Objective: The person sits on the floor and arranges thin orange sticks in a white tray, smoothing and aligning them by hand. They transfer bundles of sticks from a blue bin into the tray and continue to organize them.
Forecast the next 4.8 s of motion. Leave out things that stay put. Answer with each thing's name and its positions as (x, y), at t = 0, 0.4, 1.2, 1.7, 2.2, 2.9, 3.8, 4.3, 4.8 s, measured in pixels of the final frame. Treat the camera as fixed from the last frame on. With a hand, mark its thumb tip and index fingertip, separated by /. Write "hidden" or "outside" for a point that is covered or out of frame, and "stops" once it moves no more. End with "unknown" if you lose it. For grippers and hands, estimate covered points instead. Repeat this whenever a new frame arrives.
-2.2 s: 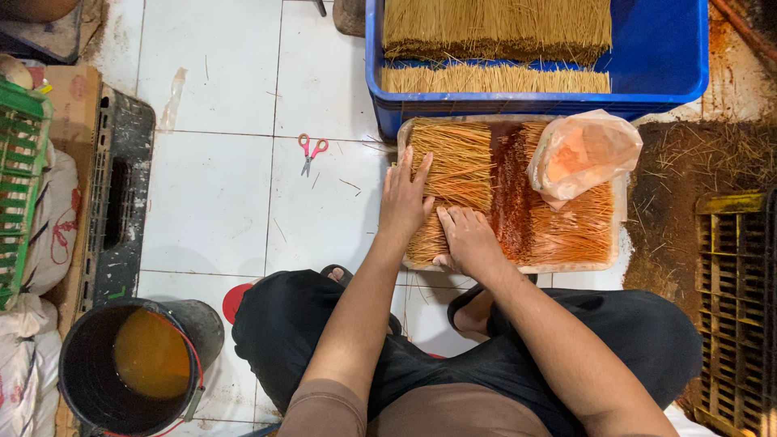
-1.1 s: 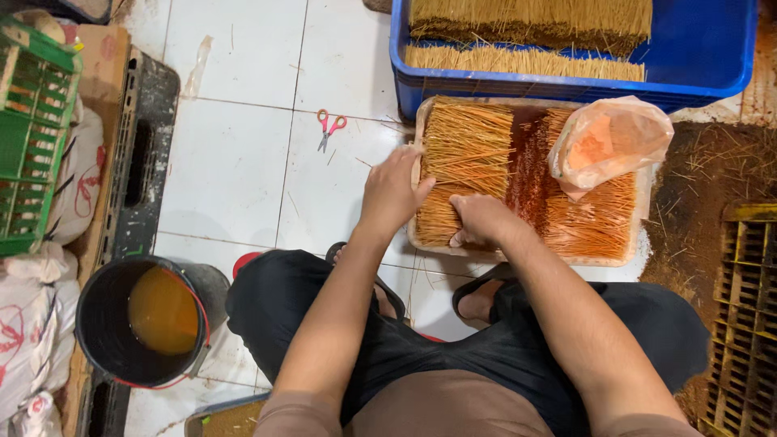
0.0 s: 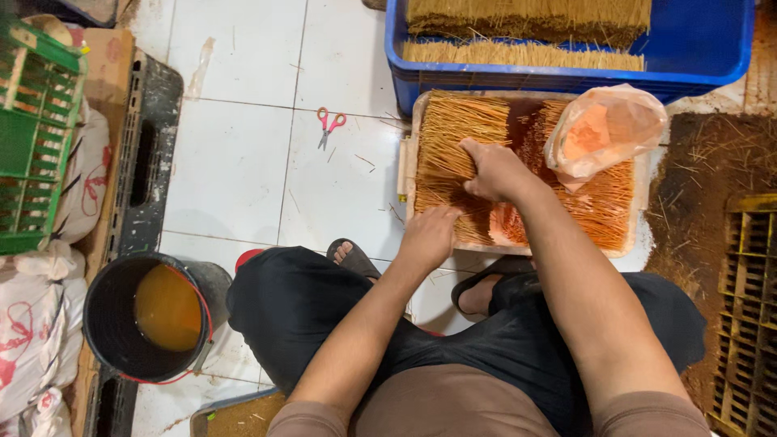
left hand: (449, 228)/(455, 215) (445, 215)/(450, 200) (449, 253)/(446, 250) (454, 263)/(457, 245) (456, 266)/(459, 244) (463, 266)/(467, 244) (429, 180)/(426, 165) (413, 159)/(404, 138) (408, 158)/(401, 141)
right hand: (466, 190)/(461, 152) (460, 188)/(452, 165) (450, 231)/(452, 222) (456, 209)/(457, 200) (454, 211)/(454, 204) (509, 168)/(497, 171) (466, 159)/(473, 139) (453, 184)/(457, 179) (452, 172)/(452, 159)

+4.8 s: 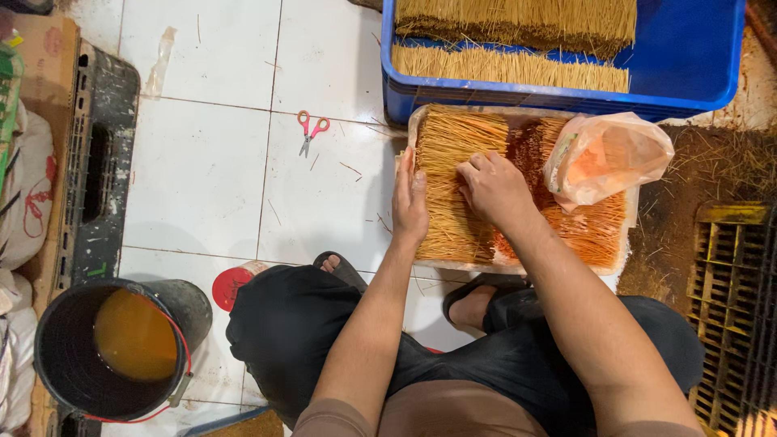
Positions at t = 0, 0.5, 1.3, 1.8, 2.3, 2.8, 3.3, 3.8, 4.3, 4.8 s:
left hand: (420, 172)/(408, 148) (419, 172)/(407, 147) (421, 173)/(404, 145) (421, 162)/(406, 137) (424, 155)/(408, 133) (429, 156)/(411, 133) stops
right hand: (463, 185)/(464, 171) (465, 185)/(464, 167) (466, 199)/(468, 189) (462, 163)/(469, 149) (436, 155)/(454, 129) (459, 136)/(461, 122) (465, 130)/(460, 120) (459, 126)/(459, 116) (463, 129)/(466, 118) (462, 153)/(461, 139)

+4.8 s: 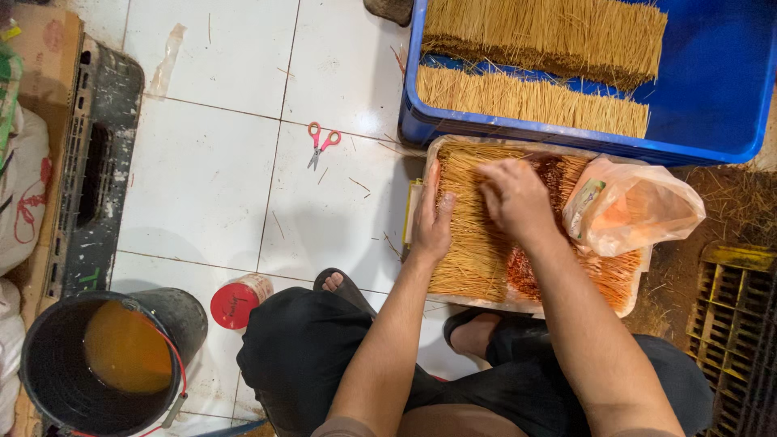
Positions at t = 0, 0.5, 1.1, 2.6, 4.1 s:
left hand: (451, 193)/(433, 162) (452, 193)/(434, 162) (447, 191)/(428, 160) (450, 153)/(433, 124) (462, 171)/(442, 138)
right hand: (483, 186)/(483, 170) (484, 184)/(489, 177) (452, 179)/(470, 148) (472, 159)/(488, 138) (547, 169)/(526, 165)

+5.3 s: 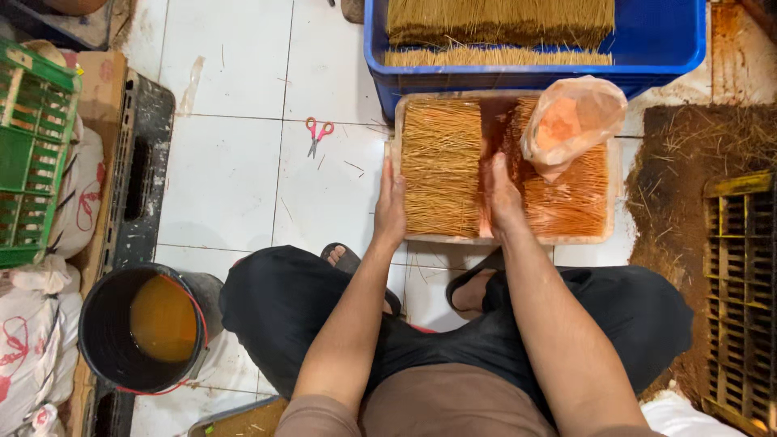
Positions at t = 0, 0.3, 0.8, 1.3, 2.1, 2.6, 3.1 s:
left hand: (398, 178)/(387, 160) (414, 203)/(398, 182) (384, 193)/(376, 177) (408, 214)/(385, 190) (412, 191)/(393, 167) (405, 190)/(386, 169) (406, 184)/(386, 164)
right hand: (502, 161)/(488, 162) (497, 171)/(485, 174) (436, 234)/(444, 227) (426, 245)/(426, 233) (428, 227)/(426, 218) (439, 176)/(435, 164) (438, 152)/(440, 132)

